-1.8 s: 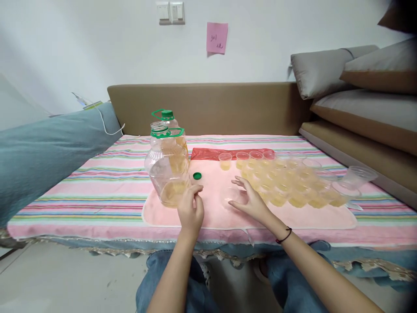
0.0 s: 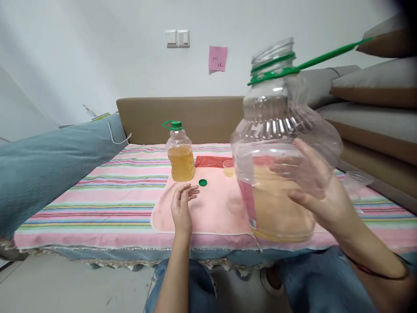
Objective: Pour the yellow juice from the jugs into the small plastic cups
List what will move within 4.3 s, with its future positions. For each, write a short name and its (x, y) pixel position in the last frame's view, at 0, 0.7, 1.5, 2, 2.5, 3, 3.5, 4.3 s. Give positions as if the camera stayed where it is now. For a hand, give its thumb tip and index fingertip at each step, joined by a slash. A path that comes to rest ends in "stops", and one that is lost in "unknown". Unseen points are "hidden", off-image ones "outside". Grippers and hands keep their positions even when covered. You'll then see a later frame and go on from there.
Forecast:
open clear juice jug with green handle: (281, 152) (322, 219) (305, 223) (299, 217) (294, 214) stops
left hand: (186, 189)/(190, 186) (249, 213)/(242, 200) (269, 209)/(275, 208) (265, 207)/(274, 207) stops
right hand: (284, 189)/(294, 140) (326, 234)/(333, 186) (306, 236)/(304, 191) (303, 230)/(301, 189) (301, 227)/(296, 188) (300, 225)/(294, 185) stops

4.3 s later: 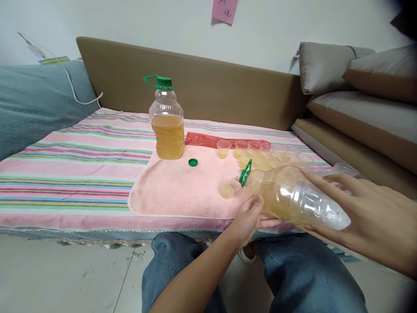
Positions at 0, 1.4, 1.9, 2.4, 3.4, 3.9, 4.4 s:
open clear juice jug with green handle: (298, 203) (295, 201) (306, 206) (307, 195) (164, 155) (163, 149) (163, 149)
left hand: (261, 195)/(270, 196) (260, 193)/(267, 195) (258, 191)/(262, 185) (223, 177)/(220, 169) (135, 187)/(136, 187) (133, 188)/(131, 183) (223, 192)/(216, 179)
right hand: (304, 216)/(302, 173) (300, 216)/(300, 171) (305, 217)/(311, 167) (300, 196)/(312, 145) (161, 169)/(183, 140) (205, 160)/(233, 122) (254, 200)/(247, 196)

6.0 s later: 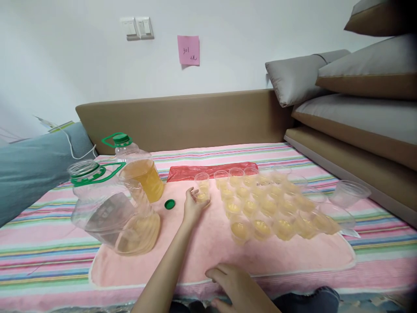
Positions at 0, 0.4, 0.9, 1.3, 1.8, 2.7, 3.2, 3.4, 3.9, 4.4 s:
small clear plastic cup: (349, 192) (349, 192) (349, 192) (349, 192) (348, 188) (343, 188) (361, 179) (366, 160) (219, 214) (198, 230)
left hand: (209, 200)/(195, 188) (198, 209)/(191, 205) (198, 231)/(200, 241) (191, 226)/(194, 227) (196, 224)/(195, 224) (198, 226)/(196, 227) (191, 227)/(192, 228) (187, 228)/(188, 229) (181, 240)/(193, 243) (178, 254)/(184, 248)
right hand: (216, 310)/(204, 282) (217, 304)/(204, 281) (331, 263)/(316, 250) (373, 196)/(381, 187) (344, 185)/(364, 171) (349, 188)/(375, 166) (362, 177)/(392, 149) (366, 166)/(400, 126) (222, 231)/(217, 180) (197, 238)/(192, 203)

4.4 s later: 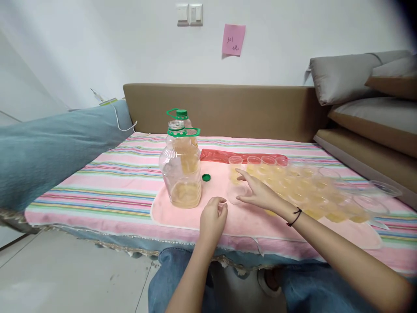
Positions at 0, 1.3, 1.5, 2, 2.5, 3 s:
open clear juice jug with green handle: (182, 170) (180, 170) (182, 169) (269, 185) (344, 243) (340, 252)
left hand: (224, 205)/(228, 203) (163, 188)/(160, 184) (160, 189)/(161, 185) (210, 195)/(212, 185) (294, 238)/(285, 203) (289, 228)/(280, 200)
right hand: (238, 197)/(235, 170) (176, 185)/(198, 153) (178, 184)/(203, 151) (281, 184)/(281, 152) (342, 242)/(347, 187) (331, 250)/(333, 194)

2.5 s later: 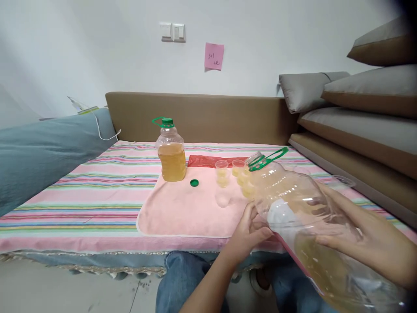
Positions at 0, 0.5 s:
open clear juice jug with green handle: (313, 230) (312, 240)
left hand: (273, 231)/(266, 201) (268, 223)/(262, 200)
right hand: (311, 230)/(310, 182) (305, 239)/(303, 189)

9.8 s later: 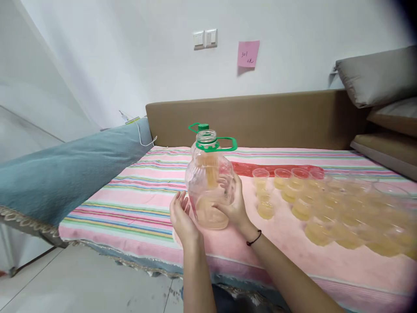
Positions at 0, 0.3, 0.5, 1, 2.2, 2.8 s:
small clear plastic cup: outside outside outside outside outside (320, 231)
right hand: (211, 206)/(230, 171) (208, 207)/(226, 171) (227, 206)/(244, 164) outside outside (325, 246)/(334, 214)

